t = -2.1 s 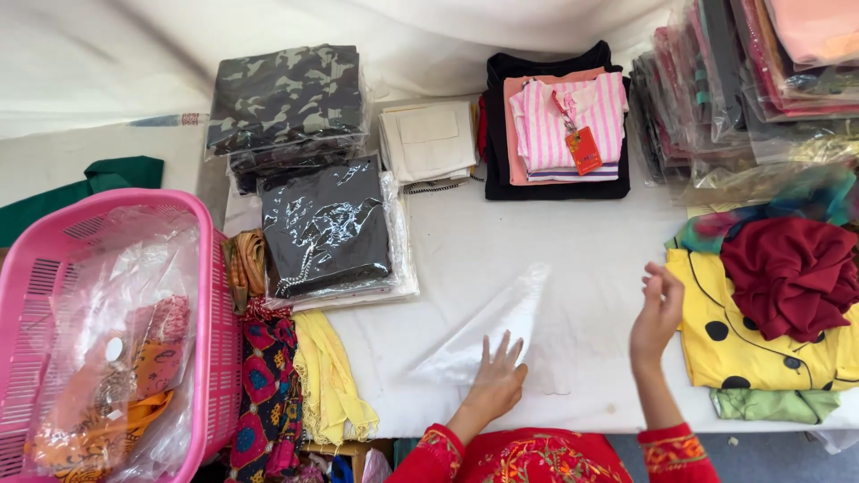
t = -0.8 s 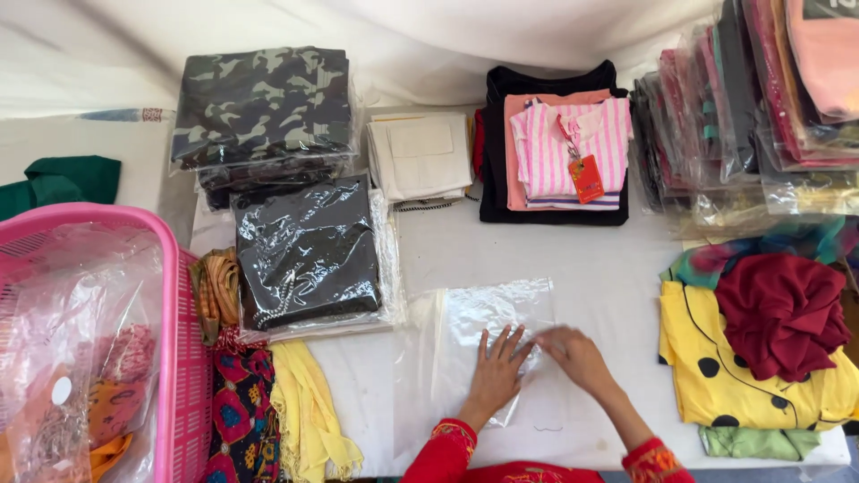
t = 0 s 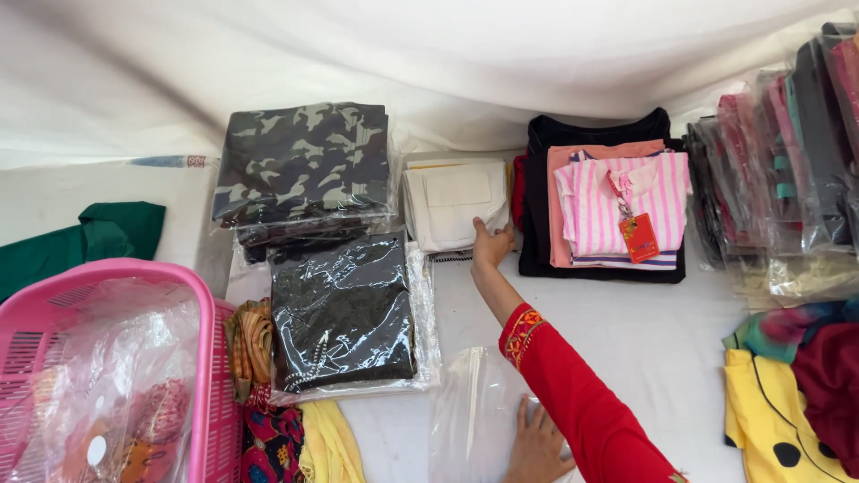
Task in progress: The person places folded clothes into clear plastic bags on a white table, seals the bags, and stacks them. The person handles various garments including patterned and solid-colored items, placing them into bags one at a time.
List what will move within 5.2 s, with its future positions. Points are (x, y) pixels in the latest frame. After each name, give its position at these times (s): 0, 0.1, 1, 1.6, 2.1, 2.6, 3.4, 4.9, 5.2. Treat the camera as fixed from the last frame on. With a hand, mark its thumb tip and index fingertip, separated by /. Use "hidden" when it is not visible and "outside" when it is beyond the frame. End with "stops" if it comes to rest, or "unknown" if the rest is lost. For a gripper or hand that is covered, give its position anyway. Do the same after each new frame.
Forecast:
clear plastic bag: (494, 416) (494, 418) (523, 423) (526, 425) (483, 420) (486, 417) (501, 421) (504, 415) (505, 412)
white cloth purse with chain: (456, 203) (458, 203) (507, 247) (593, 403) (586, 423) (625, 443) outside (620, 477) (613, 452)
left hand: (581, 455)/(569, 412) (577, 456)/(569, 415) (591, 450)/(579, 416) (568, 436)/(571, 419) (526, 412)/(542, 402) outside/(614, 453) (576, 440)/(580, 410) outside/(611, 449) outside/(605, 445)
right hand: (476, 222)/(508, 224) (480, 218)/(510, 225) (525, 279)/(539, 260) (632, 430)/(643, 408) (625, 447)/(633, 426) (614, 434)/(633, 420) outside/(648, 465) outside/(590, 462) (575, 479)/(567, 424)

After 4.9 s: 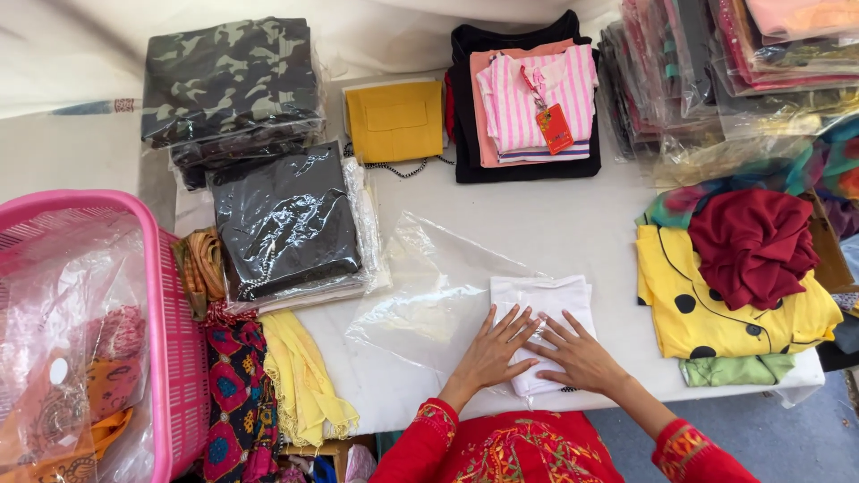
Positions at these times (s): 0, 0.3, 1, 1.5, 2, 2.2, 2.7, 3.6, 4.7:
clear plastic bag: (450, 309) (452, 308) (469, 309) (492, 300) (496, 302) (496, 303) (500, 304) (503, 305) (523, 291)
white cloth purse with chain: (541, 331) (537, 316) (522, 317) (509, 303) (489, 297) (474, 288) (460, 275) (466, 278) (503, 245)
left hand: (536, 362)/(539, 320) (536, 364)/(535, 319) (557, 356)/(554, 318) (486, 346)/(481, 324) (412, 356)/(400, 345) (411, 356)/(402, 345) (412, 354)/(405, 344) (478, 359)/(481, 358) (450, 307)/(448, 302)
right hand: (536, 372)/(527, 339) (514, 355)/(506, 311) (523, 352)/(513, 313) (496, 335)/(502, 298) (503, 336)/(501, 295) (482, 331)/(484, 285) (482, 311)/(490, 267) (544, 263)/(544, 263) (587, 261)/(581, 257)

